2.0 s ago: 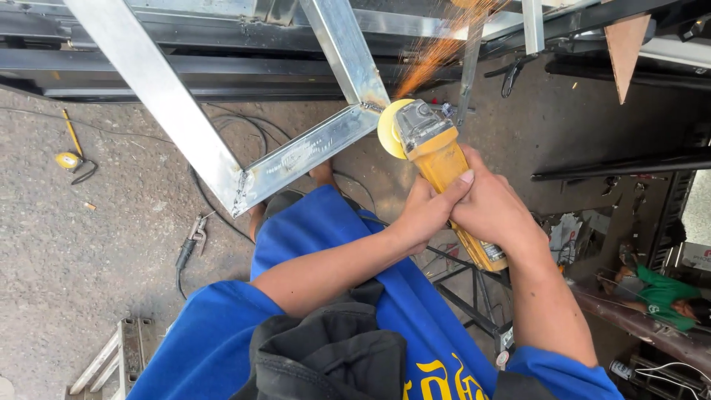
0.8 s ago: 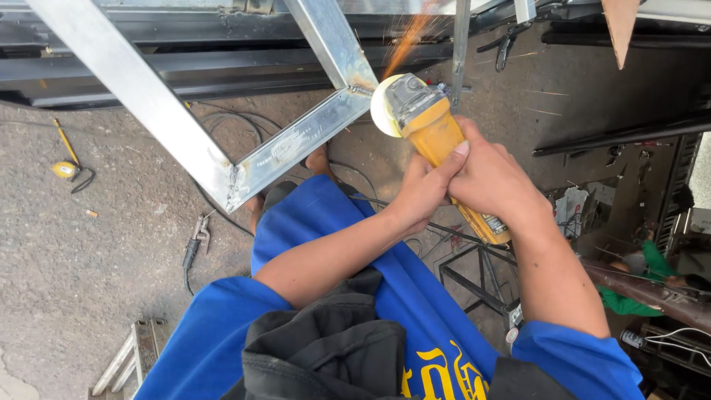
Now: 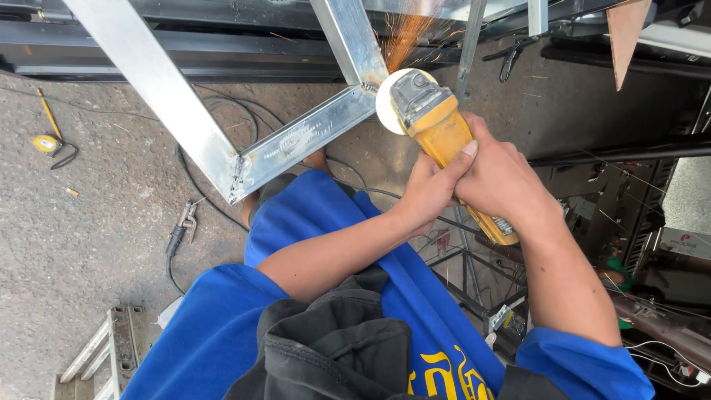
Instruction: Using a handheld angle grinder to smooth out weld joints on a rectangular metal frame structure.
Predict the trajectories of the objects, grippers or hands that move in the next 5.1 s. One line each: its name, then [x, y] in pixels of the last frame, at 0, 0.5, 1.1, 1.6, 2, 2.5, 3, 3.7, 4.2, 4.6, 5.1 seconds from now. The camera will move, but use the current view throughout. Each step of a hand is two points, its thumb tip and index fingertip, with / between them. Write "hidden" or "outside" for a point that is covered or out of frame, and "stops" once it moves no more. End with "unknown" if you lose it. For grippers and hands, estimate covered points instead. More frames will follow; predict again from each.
yellow angle grinder: [447, 144] [443, 139] [448, 140] [451, 138] [461, 143] [461, 143] [478, 147] [461, 142] [457, 137] [462, 151] [444, 140]
left hand: [482, 134]/[471, 141] [475, 127]/[464, 130] [479, 129]/[471, 137] [482, 127]/[466, 139] [496, 131]/[475, 148] [486, 138]/[491, 138] [502, 141]/[510, 145] [489, 135]/[495, 135] [490, 132]/[487, 137] [504, 135]/[479, 159] [482, 125]/[458, 145]
right hand: [458, 163]/[458, 119] [455, 154]/[453, 116] [459, 167]/[461, 114] [458, 163]/[458, 112] [466, 174]/[465, 122] [476, 169]/[468, 120] [491, 175]/[485, 122] [473, 168]/[468, 119] [471, 165]/[464, 121] [465, 173]/[466, 131] [451, 155]/[446, 118]

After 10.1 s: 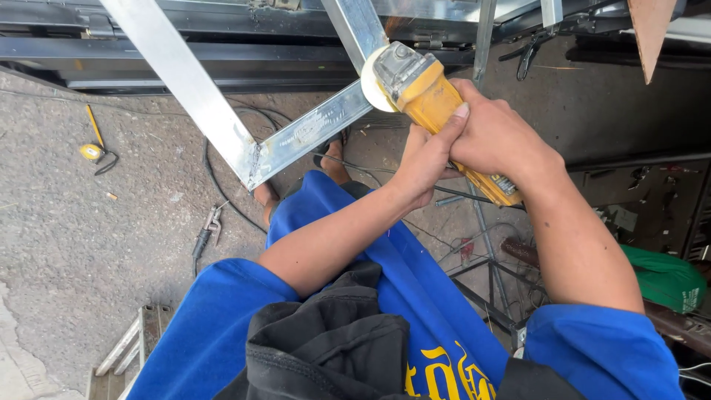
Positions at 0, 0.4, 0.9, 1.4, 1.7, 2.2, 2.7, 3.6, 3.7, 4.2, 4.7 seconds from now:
yellow angle grinder: [438, 112] [465, 158] [454, 157] [436, 154] [424, 153] [426, 156] [417, 150] [401, 157] [398, 159] [389, 164] [408, 155]
left hand: [473, 101]/[455, 119] [507, 164]/[473, 163] [464, 204]/[432, 162] [455, 220]/[415, 176] [444, 218]/[410, 181] [433, 227]/[408, 175] [419, 216]/[392, 175] [393, 227]/[382, 178] [386, 230]/[377, 180] [371, 233]/[364, 184] [400, 224]/[386, 177]
right hand: [453, 143]/[448, 92] [459, 188]/[467, 159] [430, 177]/[437, 155] [427, 178]/[432, 150] [420, 179]/[434, 154] [413, 166]/[403, 161] [414, 161]/[412, 137] [394, 163]/[387, 153] [394, 165]/[383, 157] [386, 172]/[374, 162] [409, 164]/[393, 156]

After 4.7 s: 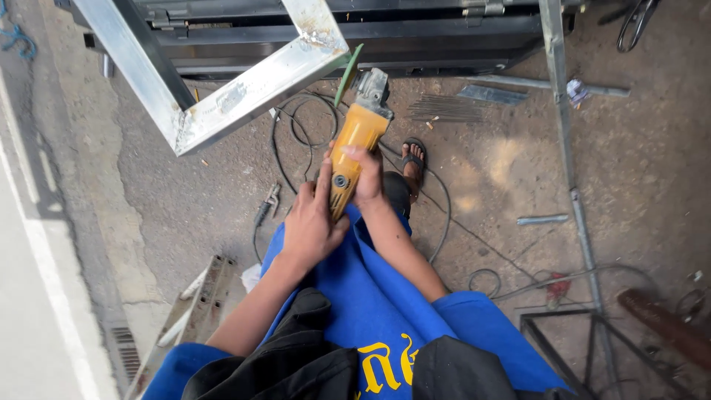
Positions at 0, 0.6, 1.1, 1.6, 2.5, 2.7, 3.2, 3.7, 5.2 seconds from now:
yellow angle grinder: [357, 139] [423, 121] [426, 123] [432, 111] [425, 67] [402, 57] [387, 58] [381, 51] [377, 35]
left hand: [342, 220]/[326, 161] [483, 188]/[407, 148] [492, 180]/[411, 149] [501, 170]/[419, 136] [526, 119]/[505, 82] [491, 111]/[491, 79] [444, 115]/[471, 96] [421, 102]/[443, 94] [405, 63]/[432, 67]
right hand: [344, 148]/[340, 139] [417, 133]/[403, 141] [421, 129]/[407, 141] [427, 120]/[410, 132] [396, 107]/[414, 18] [365, 102]/[390, 7] [352, 95]/[389, 21] [354, 86]/[385, 27] [361, 69]/[387, 14]

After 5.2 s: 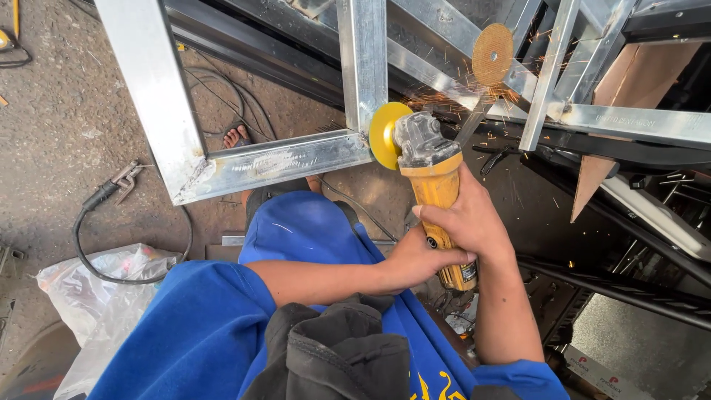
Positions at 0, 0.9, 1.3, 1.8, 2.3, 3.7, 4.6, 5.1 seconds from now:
yellow angle grinder: [434, 191] [428, 196] [442, 197] [442, 180] [434, 171] [439, 171] [438, 167] [456, 165]
left hand: [478, 250]/[459, 225] [481, 259]/[464, 232] [483, 257]/[457, 234] [479, 228]/[437, 217] [469, 216]/[428, 209] [469, 210]/[430, 202] [491, 208]/[448, 199] [479, 220]/[442, 197]
right hand: [419, 211]/[436, 171] [412, 218]/[431, 180] [427, 213]/[433, 177] [435, 194]/[425, 172] [435, 182]/[420, 167] [442, 192]/[428, 172] [433, 185]/[423, 148] [448, 189]/[441, 152]

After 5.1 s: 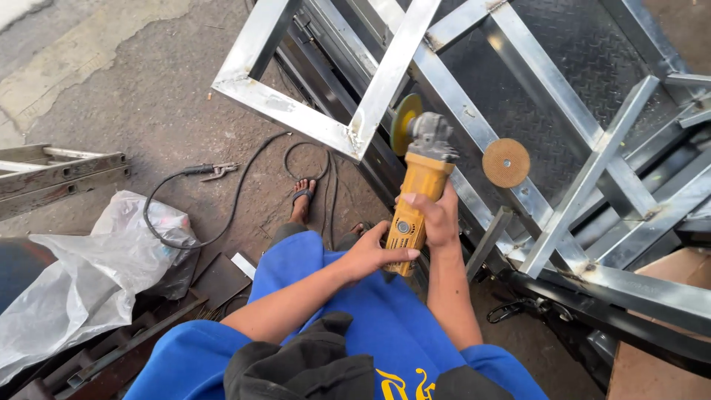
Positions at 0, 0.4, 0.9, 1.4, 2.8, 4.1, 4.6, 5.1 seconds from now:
yellow angle grinder: [420, 189] [459, 226] [478, 230] [529, 114] [534, 88] [538, 77] [531, 90] [531, 90]
rectangular metal tube frame: [289, 113] [289, 113] [289, 113] [289, 113] outside [300, 23] outside outside
left hand: [421, 253]/[405, 234] [424, 282]/[431, 271] [458, 306]/[455, 277] [469, 209]/[468, 152] [382, 86]/[369, 39] [237, 166]/[238, 126] [228, 158]/[235, 137] [227, 67]/[198, 41]
right hand: [400, 196]/[413, 173] [469, 234]/[445, 205] [496, 248]/[486, 213] [486, 117]/[510, 118] [489, 92]/[535, 104] [491, 64]/[540, 76] outside outside

